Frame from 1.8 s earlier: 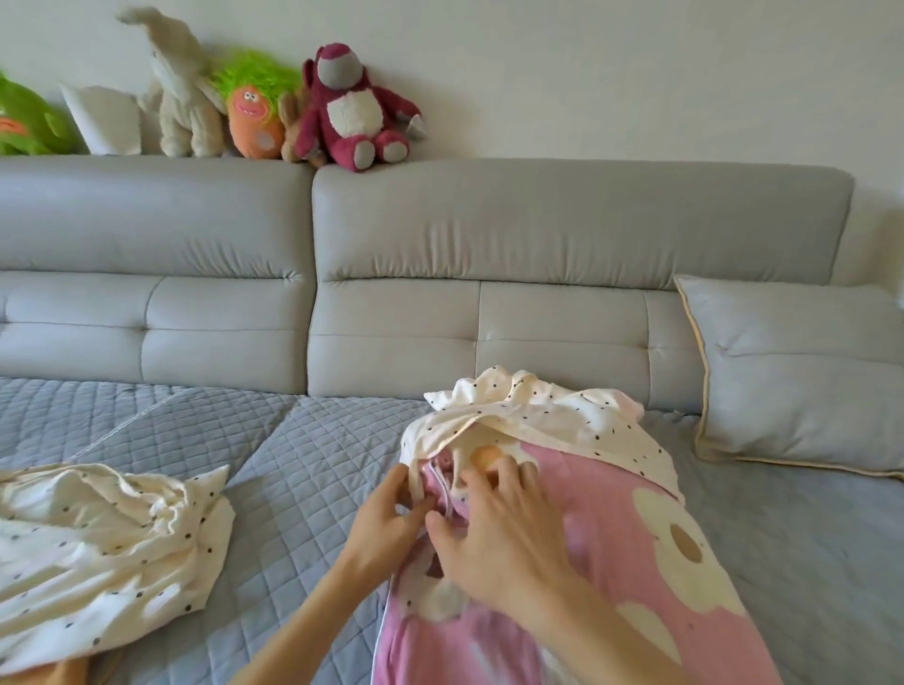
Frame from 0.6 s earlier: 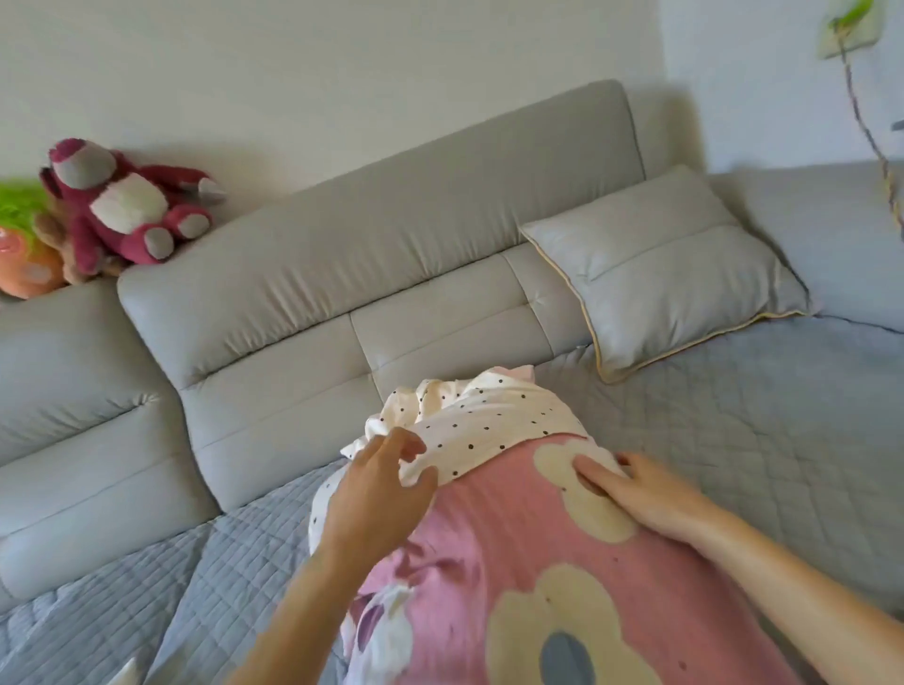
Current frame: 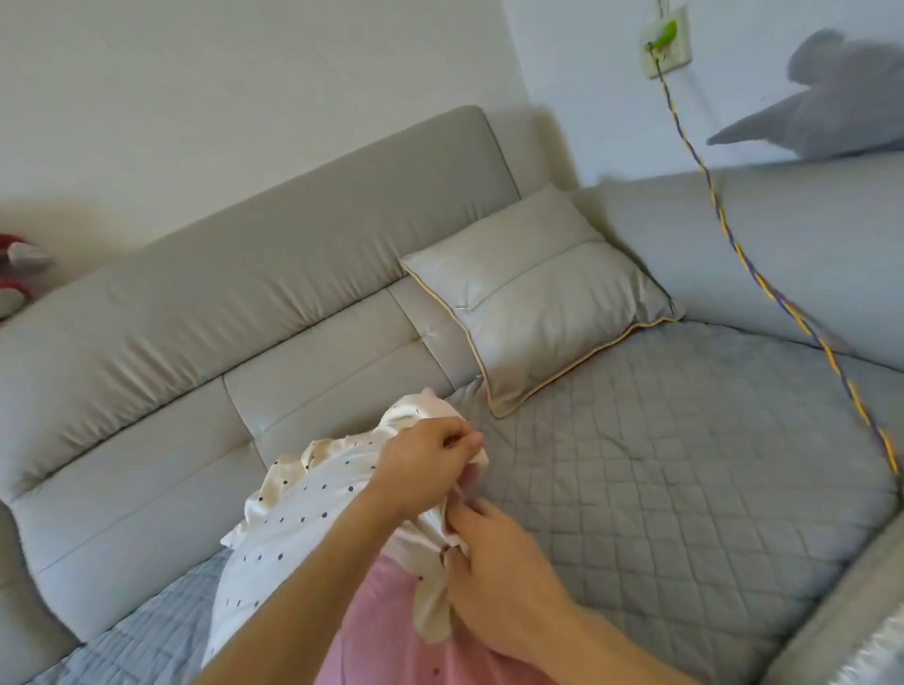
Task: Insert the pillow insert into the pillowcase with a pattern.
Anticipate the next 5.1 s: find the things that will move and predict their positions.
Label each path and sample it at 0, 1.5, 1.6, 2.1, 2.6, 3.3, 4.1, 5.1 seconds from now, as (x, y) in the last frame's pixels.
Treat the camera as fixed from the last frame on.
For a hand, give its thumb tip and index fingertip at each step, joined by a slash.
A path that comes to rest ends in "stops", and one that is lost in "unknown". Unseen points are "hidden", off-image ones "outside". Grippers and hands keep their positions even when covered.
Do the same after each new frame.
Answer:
pink floral pillow insert: (410, 643) outside outside outside outside outside (402, 632) outside
white polka-dot pillowcase: (325, 501) (302, 533) (306, 532) (238, 571) (212, 612) (324, 499) (388, 446) (184, 492)
left hand: (475, 433)/(473, 462) outside outside outside outside (384, 506)/(387, 456) (465, 485)/(472, 481) (37, 605)/(39, 681)
right hand: (449, 545)/(427, 539) (465, 522)/(482, 533) (473, 526)/(486, 545) outside outside/(278, 643) (497, 517)/(511, 550) (463, 531)/(452, 486) (334, 404)/(379, 414)

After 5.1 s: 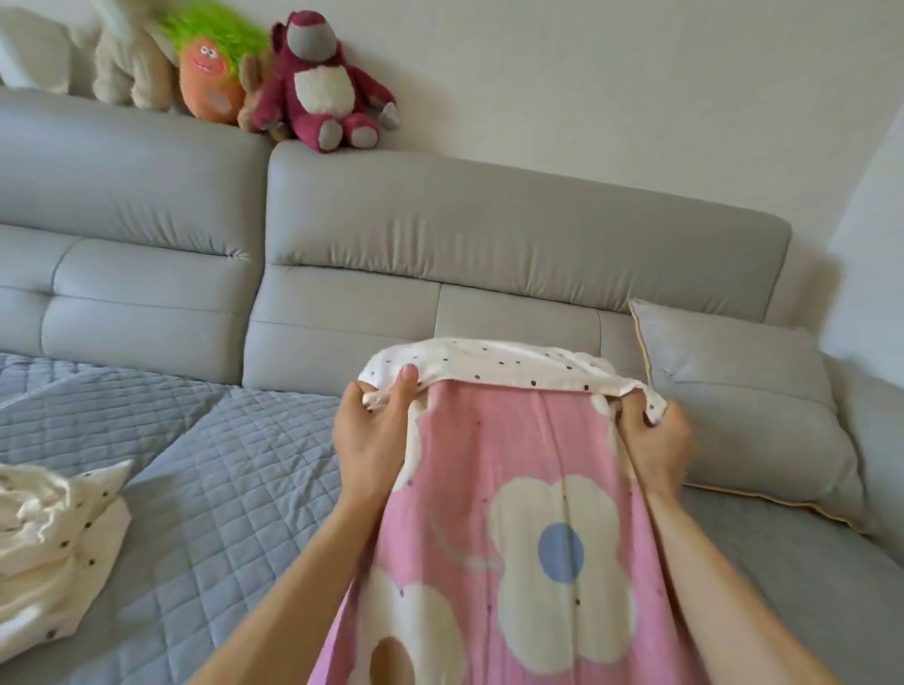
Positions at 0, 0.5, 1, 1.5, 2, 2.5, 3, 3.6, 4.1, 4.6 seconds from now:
pink floral pillow insert: (516, 551) (492, 535) (493, 527) (519, 532) (508, 549) (562, 554) (552, 573) (513, 529) (529, 560) (529, 600)
white polka-dot pillowcase: (508, 367) (494, 404) (470, 398) (417, 402) (468, 400) (472, 402) (598, 420) (568, 414) (552, 427) (547, 422)
left hand: (409, 368)/(386, 411) (403, 467)/(394, 475) (378, 464)/(373, 477) (418, 494)/(397, 528) (399, 473)/(390, 462) (570, 428)/(581, 416) (699, 485)/(680, 497) (669, 493)/(645, 493) (446, 478)/(430, 461) (418, 481)/(419, 490)
right hand: (638, 389)/(635, 416) (591, 493)/(597, 506) (356, 509)/(400, 476) (444, 509)/(445, 478) (558, 463)/(567, 455) (601, 515)/(605, 507) (600, 518)/(608, 482) (668, 503)/(665, 492) (668, 558)/(651, 552) (654, 516)/(652, 521)

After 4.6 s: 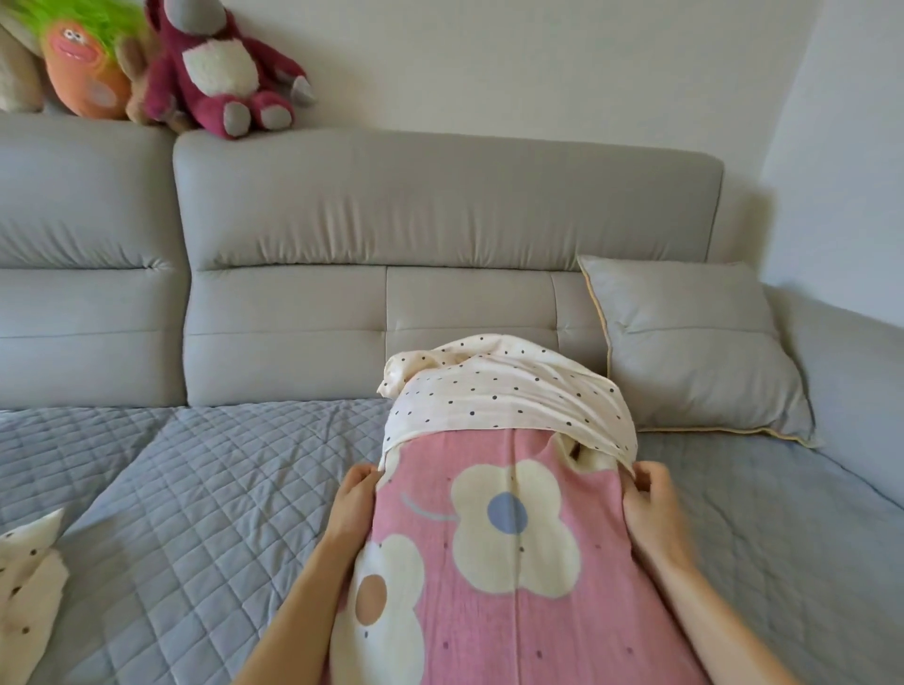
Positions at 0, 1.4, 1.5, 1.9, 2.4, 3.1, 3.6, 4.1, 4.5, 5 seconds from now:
pink floral pillow insert: (508, 572) (470, 558) (472, 531) (473, 544) (491, 583) (527, 522) (517, 512) (513, 506) (502, 494) (527, 507)
white polka-dot pillowcase: (506, 393) (446, 382) (440, 380) (394, 389) (401, 402) (421, 382) (500, 375) (518, 369) (525, 359) (551, 391)
left hand: (383, 474)/(384, 483) (353, 448)/(373, 470) (359, 451)/(382, 456) (342, 451)/(347, 508) (334, 527)/(318, 533) (543, 414)/(535, 401) (591, 409)/(592, 420) (590, 411)/(582, 415) (626, 426)/(608, 439) (470, 416)/(463, 395)
right hand: (620, 468)/(618, 473) (390, 444)/(412, 426) (364, 456)/(387, 443) (409, 493)/(404, 481) (455, 560)/(440, 514) (560, 504)/(576, 455) (567, 515)/(548, 433) (553, 476)/(575, 467) (554, 456)/(551, 423) (609, 482)/(619, 493)

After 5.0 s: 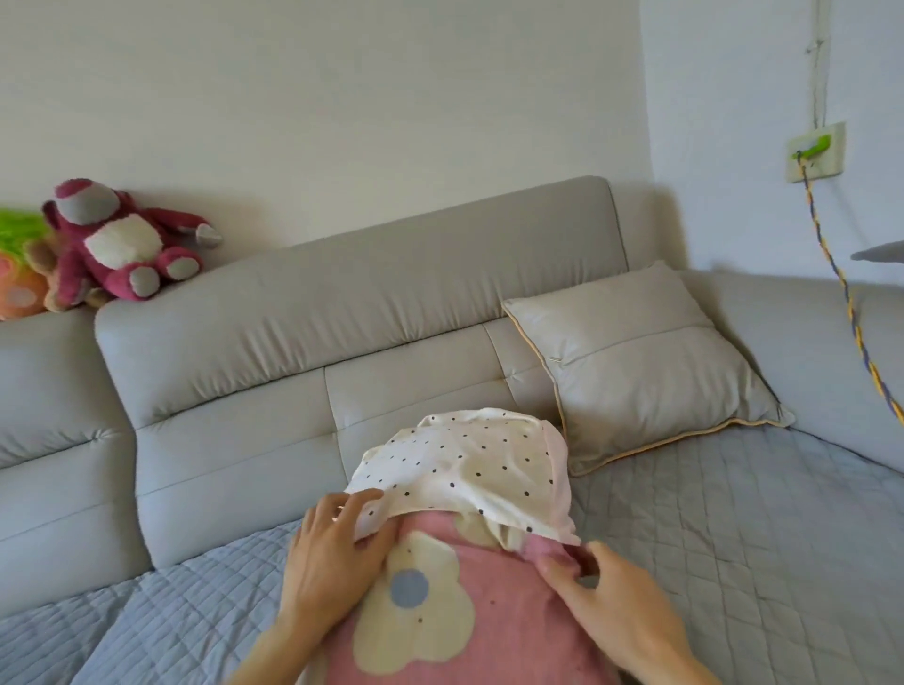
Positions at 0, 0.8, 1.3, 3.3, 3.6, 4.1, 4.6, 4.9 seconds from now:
pink floral pillow insert: (466, 607) outside outside (448, 664) outside (494, 678) (474, 636) (469, 642)
white polka-dot pillowcase: (466, 466) (398, 507) (378, 533) (307, 541) (322, 516) (361, 491) (422, 470) (425, 464)
left hand: (391, 519)/(384, 495) (250, 634)/(279, 651) (221, 679)/outside outside (276, 660)/(269, 662) (483, 473)/(489, 453) (542, 495)/(544, 507) (530, 500)/(541, 519)
right hand: (538, 554)/(565, 557) (478, 590)/(505, 608) (533, 559)/(532, 588) outside (451, 588)/(468, 562) (508, 598)/(530, 569) (511, 572)/(491, 526) (489, 570)/(501, 562)

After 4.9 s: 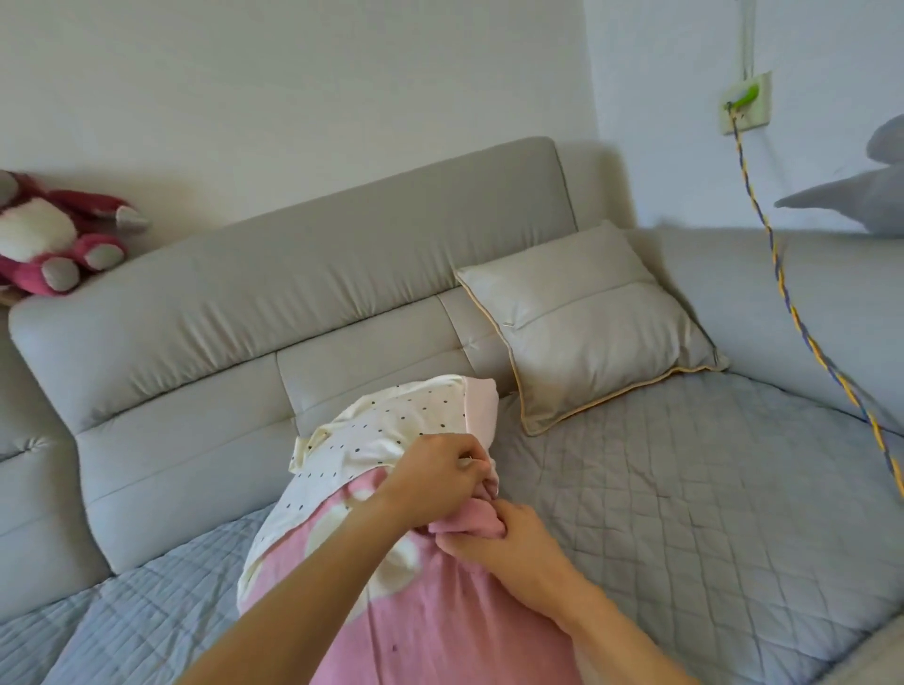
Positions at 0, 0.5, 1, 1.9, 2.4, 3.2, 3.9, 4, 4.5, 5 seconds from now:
pink floral pillow insert: (424, 600) (418, 582) (439, 579) (362, 594) outside outside outside outside (381, 624) outside
white polka-dot pillowcase: (374, 438) (359, 437) (442, 412) (341, 449) (371, 578) (396, 532) (345, 585) (348, 585) (285, 401) (348, 471)
left hand: (480, 462)/(491, 479) (474, 432)/(473, 445) (416, 492)/(409, 453) (211, 533)/(199, 572) outside (260, 483)/(256, 500) outside/(238, 662) outside (195, 530)/(154, 501) (252, 645)/(253, 636)
right hand: (440, 532)/(454, 523) (468, 523)/(458, 516) (501, 535)/(508, 505) (483, 415)/(474, 422) (527, 635)/(536, 658) (496, 392)/(500, 404) outside/(482, 576) outside/(506, 590) (453, 418)/(434, 385) (490, 521)/(491, 501)

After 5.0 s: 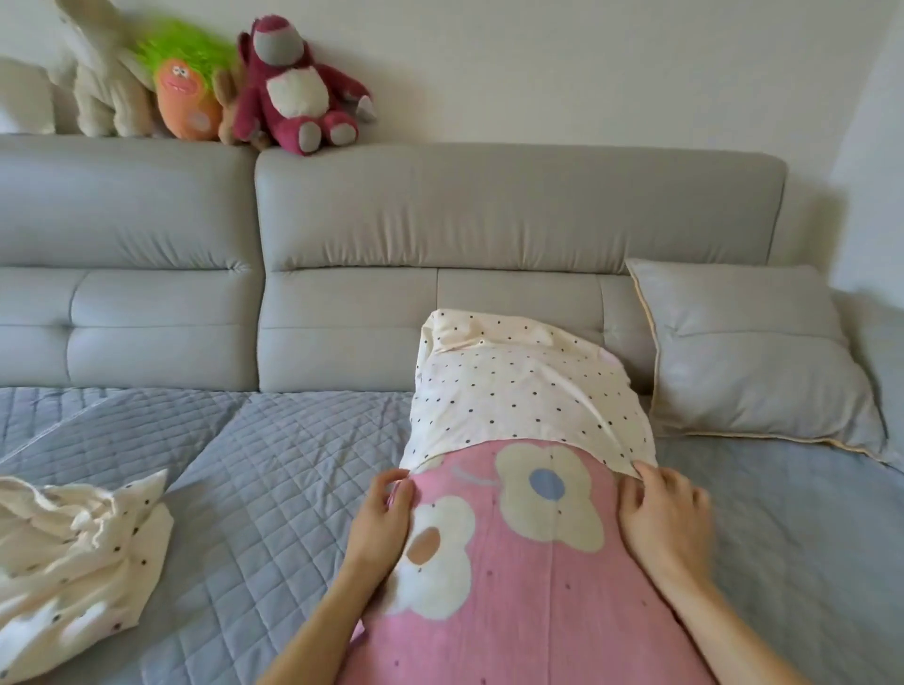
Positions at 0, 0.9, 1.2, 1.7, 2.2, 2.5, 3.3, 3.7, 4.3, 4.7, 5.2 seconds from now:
pink floral pillow insert: (523, 572) (549, 551) (576, 576) (581, 617) (621, 535) (549, 527) (539, 551) (541, 571) (528, 583) (558, 554) (588, 580)
white polka-dot pillowcase: (523, 388) (499, 384) (466, 410) (528, 399) (512, 402) (599, 401) (533, 395) (519, 408) (492, 415) (483, 403) (492, 411)
left hand: (411, 483)/(414, 477) (423, 463)/(424, 495) (448, 548)/(408, 567) (494, 445)/(497, 412) (650, 426)/(643, 436) (705, 493)/(689, 498) (412, 457)/(414, 474) (394, 475)/(385, 496) (369, 494)/(377, 510) (410, 480)/(431, 522) (428, 540)/(409, 558)
right hand: (632, 484)/(631, 469) (450, 500)/(437, 467) (513, 453)/(503, 402) (650, 494)/(668, 501) (650, 513)/(646, 484) (622, 490)/(616, 478) (627, 481)/(630, 443) (670, 495)/(665, 488) (439, 583)/(476, 516) (452, 499)/(453, 496) (480, 544)/(461, 542)

